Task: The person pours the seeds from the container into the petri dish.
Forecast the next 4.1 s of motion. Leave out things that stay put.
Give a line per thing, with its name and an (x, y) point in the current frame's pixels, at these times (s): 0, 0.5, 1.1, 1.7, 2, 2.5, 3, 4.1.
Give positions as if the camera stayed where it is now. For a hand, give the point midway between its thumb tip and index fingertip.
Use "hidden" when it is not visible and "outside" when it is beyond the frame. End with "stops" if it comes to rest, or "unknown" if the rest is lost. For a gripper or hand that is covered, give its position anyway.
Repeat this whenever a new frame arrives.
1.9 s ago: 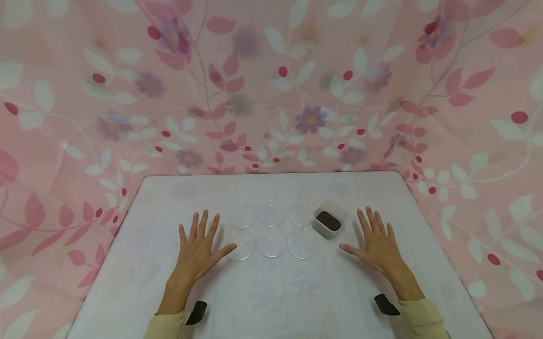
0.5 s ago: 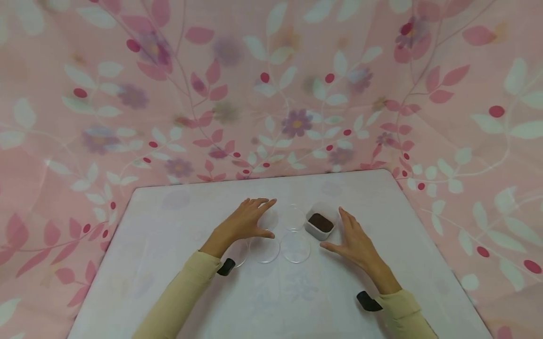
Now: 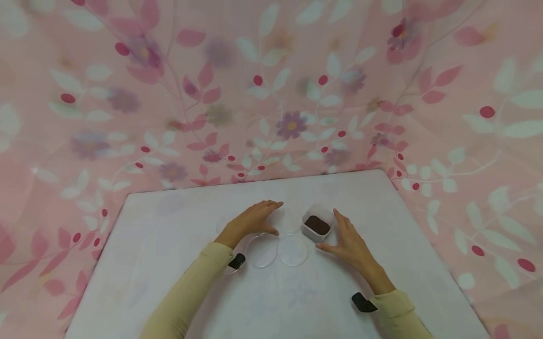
square translucent plastic seed container: (317, 223) (317, 223) (317, 223) (318, 222) (318, 222) (321, 220) (323, 215) (314, 209)
right hand: (325, 228) (324, 228) (322, 226) (321, 226) (321, 227) (322, 224) (324, 217) (317, 211)

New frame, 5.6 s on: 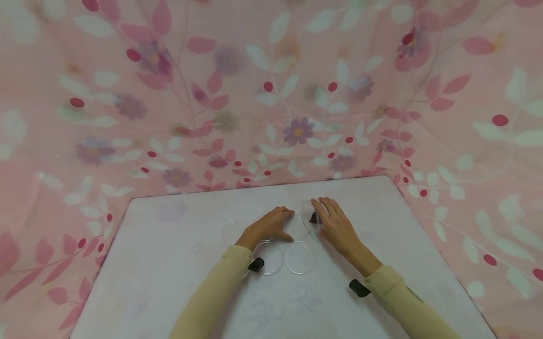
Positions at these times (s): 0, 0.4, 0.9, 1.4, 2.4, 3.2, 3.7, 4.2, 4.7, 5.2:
square translucent plastic seed container: (313, 214) (310, 216) (308, 216) (307, 216) (306, 216) (308, 216) (311, 216) (318, 217) (330, 220) (336, 224)
right hand: (316, 217) (314, 218) (311, 217) (310, 217) (309, 216) (314, 218) (316, 218) (324, 220) (335, 223) (341, 228)

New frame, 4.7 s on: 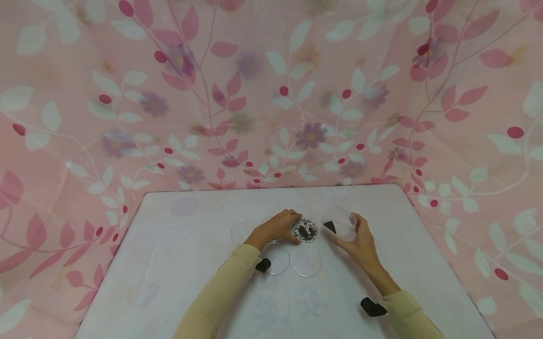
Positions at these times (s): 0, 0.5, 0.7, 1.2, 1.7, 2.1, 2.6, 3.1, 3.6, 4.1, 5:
clear round petri dish lid: (305, 261) (305, 261) (305, 261) (305, 261) (305, 261) (305, 261) (305, 261) (305, 261) (305, 261) (305, 260) (311, 244)
right hand: (343, 228) (349, 233) (350, 234) (350, 235) (350, 234) (350, 231) (327, 235) (305, 254) (302, 261) (302, 261) (309, 245)

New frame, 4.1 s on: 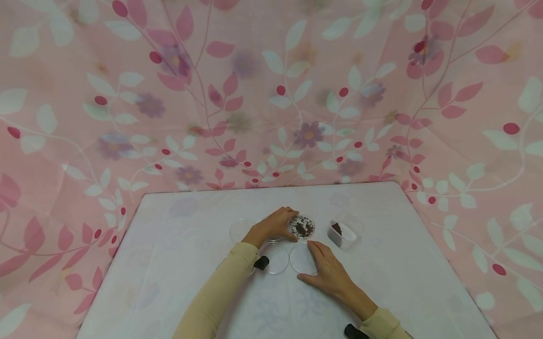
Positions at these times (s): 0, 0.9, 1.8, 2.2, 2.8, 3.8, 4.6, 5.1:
clear round petri dish lid: (304, 259) (310, 243) (325, 218) (323, 217) (320, 221) (318, 224) (307, 225) (303, 225)
right hand: (301, 260) (308, 244) (322, 217) (320, 216) (319, 220) (314, 223) (303, 223) (299, 226)

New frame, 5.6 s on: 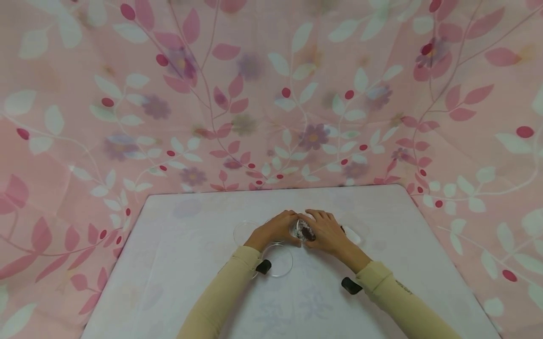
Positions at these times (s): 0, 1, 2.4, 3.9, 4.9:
right hand: (300, 229) (296, 232) (295, 236) (295, 235) (316, 221)

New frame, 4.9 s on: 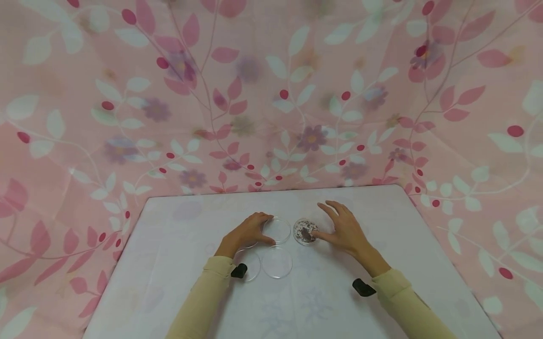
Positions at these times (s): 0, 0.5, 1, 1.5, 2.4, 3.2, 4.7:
square translucent plastic seed container: (349, 231) (349, 231) (349, 231) (349, 231) (348, 231) (347, 229) (312, 211)
right hand: (315, 220) (349, 223) (354, 233) (353, 235) (352, 234) (352, 231) (311, 213)

